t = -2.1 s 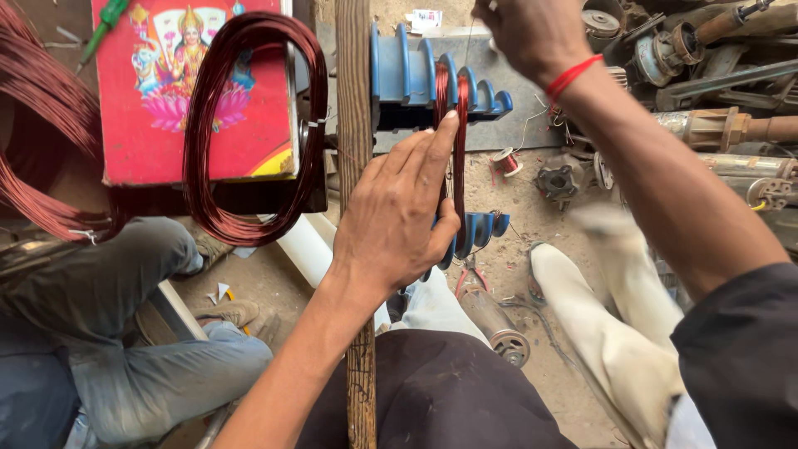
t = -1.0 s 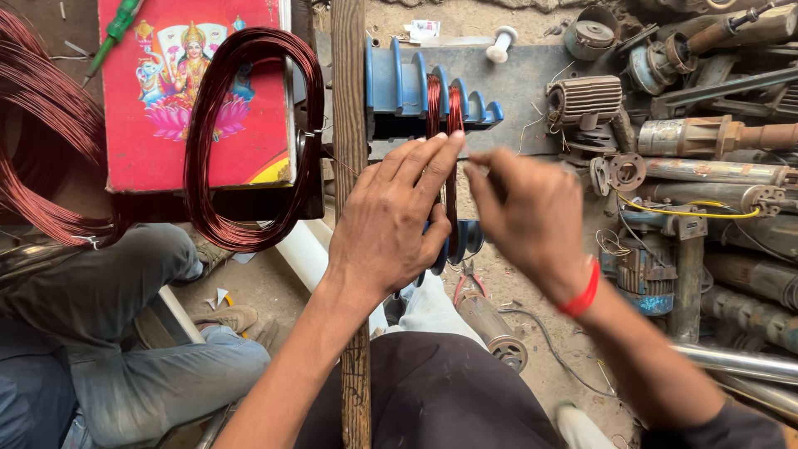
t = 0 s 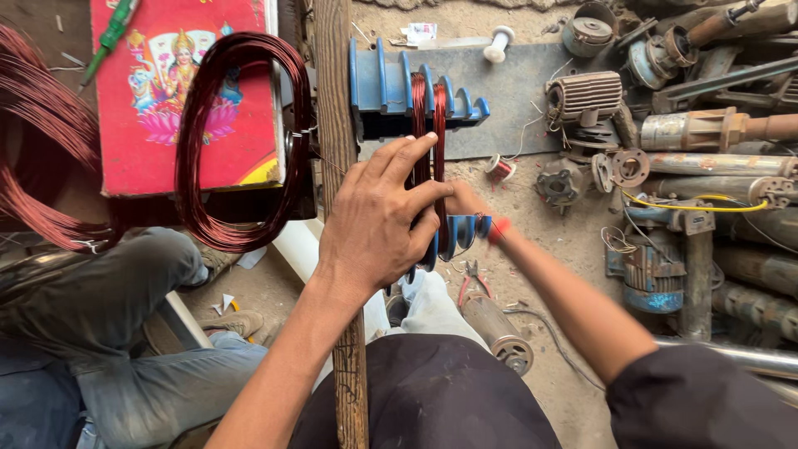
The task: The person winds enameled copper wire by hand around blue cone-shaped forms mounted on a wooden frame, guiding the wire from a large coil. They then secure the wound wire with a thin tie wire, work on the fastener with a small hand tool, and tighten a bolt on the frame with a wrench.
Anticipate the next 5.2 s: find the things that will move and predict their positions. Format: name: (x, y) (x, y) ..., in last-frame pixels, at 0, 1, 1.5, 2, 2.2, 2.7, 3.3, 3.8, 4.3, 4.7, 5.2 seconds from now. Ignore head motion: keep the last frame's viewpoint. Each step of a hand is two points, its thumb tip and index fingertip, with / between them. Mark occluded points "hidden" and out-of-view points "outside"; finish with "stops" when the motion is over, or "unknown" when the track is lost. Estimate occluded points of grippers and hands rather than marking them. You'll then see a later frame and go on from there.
small white spool of copper wire: (503, 168) (492, 152) (493, 154) (494, 155) (497, 156) (493, 151) (503, 143) (499, 147) (465, 197) hidden hidden
left hand: (432, 212)/(438, 193) (426, 214)/(434, 192) (421, 205)/(428, 148) (434, 214)/(442, 202) (436, 214)/(442, 198) (437, 212)/(445, 198) (436, 210)/(445, 194) (432, 201)/(448, 161) (431, 201)/(445, 154) (429, 201)/(436, 137) (427, 199)/(434, 134)
right hand: (426, 206)/(421, 200) (433, 65)/(445, 54) (458, 153)/(463, 141) (448, 295)/(450, 287) (433, 275)/(427, 271) (436, 96)/(439, 84) (449, 80)/(472, 86) (470, 284)/(456, 268) (436, 232)/(428, 222) (435, 88)/(433, 77) (429, 50)/(456, 38)

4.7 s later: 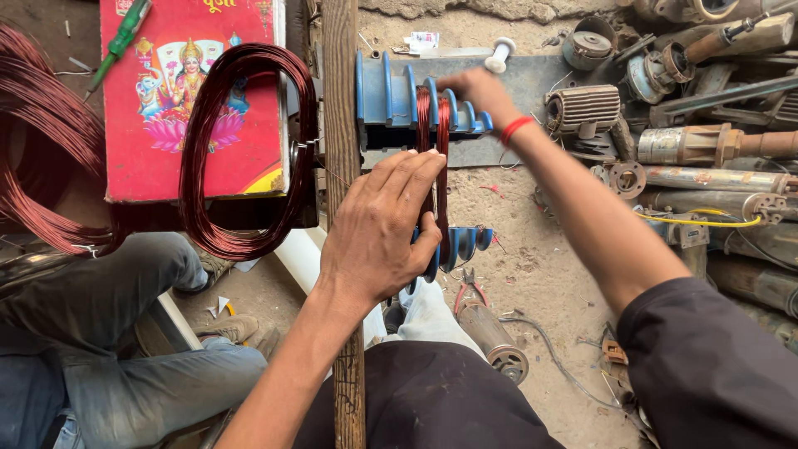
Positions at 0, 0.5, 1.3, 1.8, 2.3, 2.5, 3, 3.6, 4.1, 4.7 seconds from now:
enameled copper wire winding: (443, 175) (441, 176) (437, 172) (442, 176) (438, 176) (433, 175) (436, 177) (437, 182) (442, 165) (427, 162)
small white spool of copper wire: hidden hidden (448, 185) (458, 179) (484, 162) (492, 162) (479, 162) (448, 187) (461, 184) (504, 190)
left hand: (426, 218)/(436, 156) (424, 216)/(434, 154) (413, 207)/(409, 118) (421, 208)/(426, 127) (434, 226)/(441, 210) (433, 226)/(441, 209) (427, 215)/(435, 156) (417, 206)/(419, 133) (442, 225)/(450, 199) (436, 267)/(441, 211)
right hand: (432, 101)/(430, 90) (428, 66)/(455, 56) (440, 57)/(465, 53) (467, 213)/(461, 186) (440, 295)/(431, 291) (430, 254)/(421, 245) (431, 84)/(430, 85) (449, 86)/(467, 92) (462, 254)/(453, 239) (423, 258)/(419, 258)

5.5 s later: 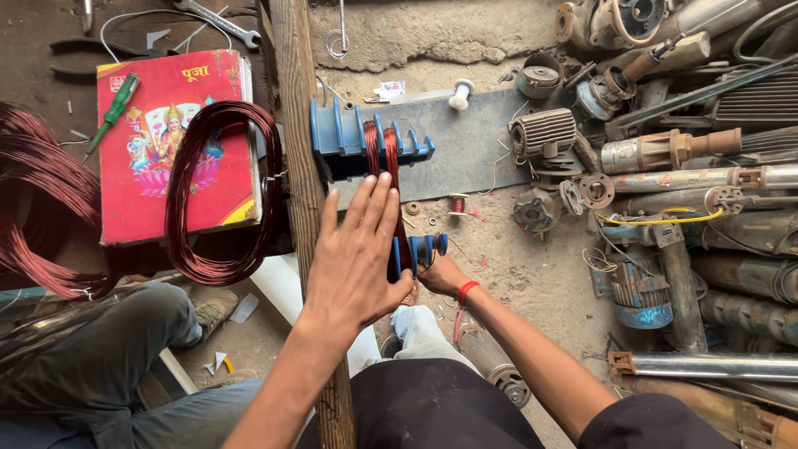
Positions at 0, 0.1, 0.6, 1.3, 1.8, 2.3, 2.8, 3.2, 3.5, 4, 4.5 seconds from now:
enameled copper wire winding: (394, 200) (394, 201) (387, 194) (388, 199) (387, 200) (385, 201) (385, 199) (385, 201) (386, 198) (383, 167) (383, 167)
left hand: (410, 274)/(390, 187) (411, 269)/(391, 178) (404, 271)/(403, 211) (455, 303)/(455, 294) (422, 274)/(439, 272) (416, 290)/(425, 283) (418, 301)/(417, 287) (423, 300)/(423, 286) (446, 303)/(442, 283) (396, 216)/(379, 195) (414, 215)/(382, 198)
right hand: (404, 260)/(408, 258) (402, 260)/(407, 257) (402, 253)/(403, 248) (413, 222)/(409, 218) (438, 272)/(440, 272) (424, 180)/(427, 179) (439, 301)/(442, 296) (416, 227)/(409, 230) (430, 197)/(425, 186) (425, 191)/(418, 181) (401, 176)/(388, 188)

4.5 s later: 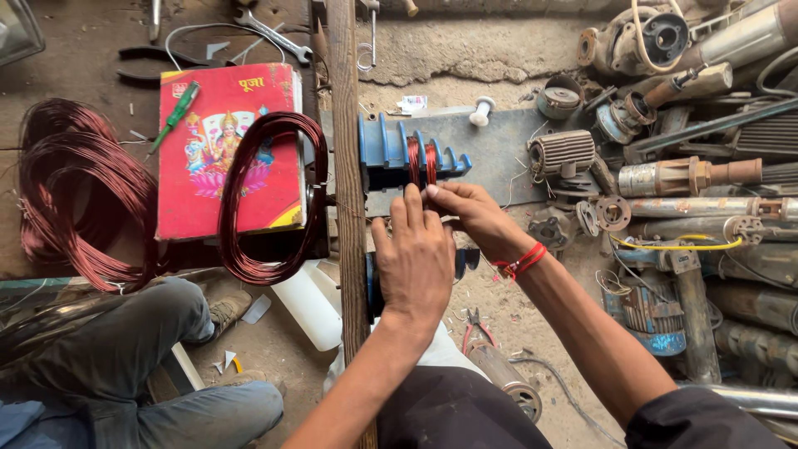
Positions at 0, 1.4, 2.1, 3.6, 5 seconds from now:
left hand: (449, 230)/(420, 211) (459, 221)/(444, 194) (474, 234)/(460, 203) (475, 242)/(464, 220) (434, 217)/(432, 203)
right hand: (436, 191)/(423, 202) (296, 66)/(301, 65) (271, 57)/(271, 50) (303, 69)/(304, 58) (473, 219)/(473, 211)

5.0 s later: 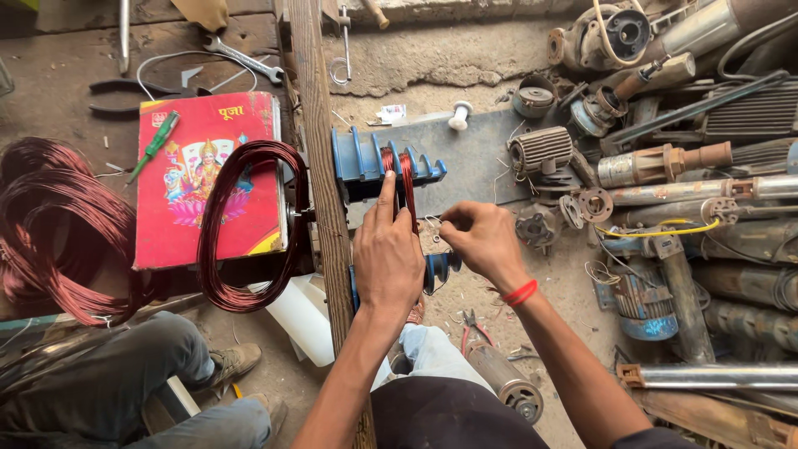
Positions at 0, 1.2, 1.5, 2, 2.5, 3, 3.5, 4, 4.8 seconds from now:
short thin white tie wire: (431, 218) (421, 220) (416, 215) (413, 211) (417, 214) (419, 212) (417, 216) (418, 217) hidden
left hand: (408, 226)/(406, 212) (411, 226)/(403, 225) (411, 219)/(403, 220) (413, 214)/(405, 216) (414, 215)/(410, 213) (417, 209)/(411, 209) (408, 202)/(400, 203) (404, 203)/(396, 199) (408, 209)/(397, 195)
right hand: (448, 224)/(447, 217) (430, 217)/(425, 217) (427, 219)/(419, 208) (423, 220)/(421, 212) (427, 216)/(423, 210) (430, 214)/(425, 210) (430, 220)/(431, 215) (432, 214)/(429, 216) (425, 213)/(426, 215)

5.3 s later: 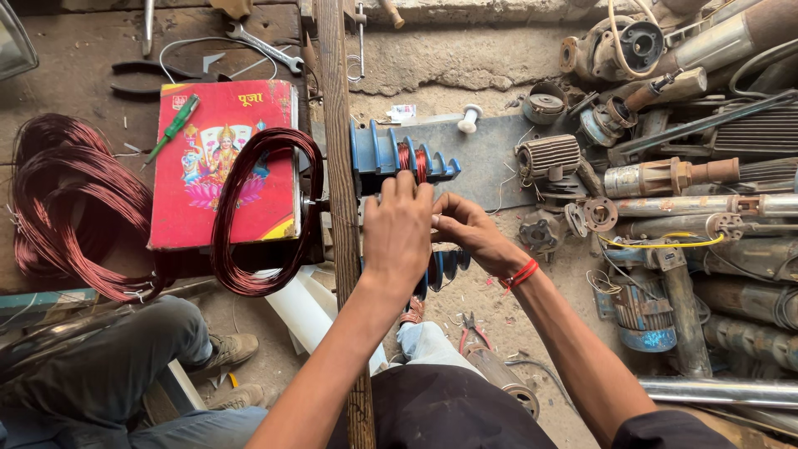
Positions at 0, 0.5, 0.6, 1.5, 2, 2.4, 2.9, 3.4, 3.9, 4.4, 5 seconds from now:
short thin white tie wire: hidden (433, 220) (434, 218) (433, 216) (434, 211) (432, 217) (443, 209) (422, 198) (424, 198) (429, 198) (426, 211)
left hand: (420, 218)/(419, 201) (432, 222)/(421, 215) (432, 219)/(421, 212) (432, 209)/(425, 202) (421, 210)/(425, 202) (438, 230)/(420, 192) (435, 214)/(424, 210) (432, 218)/(425, 216) (435, 218)/(425, 213) (430, 216)/(424, 212) (426, 212)/(417, 207)
right hand: (436, 217)/(433, 219) (440, 221)/(434, 217) (440, 223)/(433, 217) (441, 217)/(449, 215) (441, 217)/(445, 206) (438, 217)/(448, 209) (448, 202)/(443, 182) (440, 203)/(429, 195) (437, 200)/(427, 196) (431, 207)/(427, 201) (432, 215)/(433, 211)

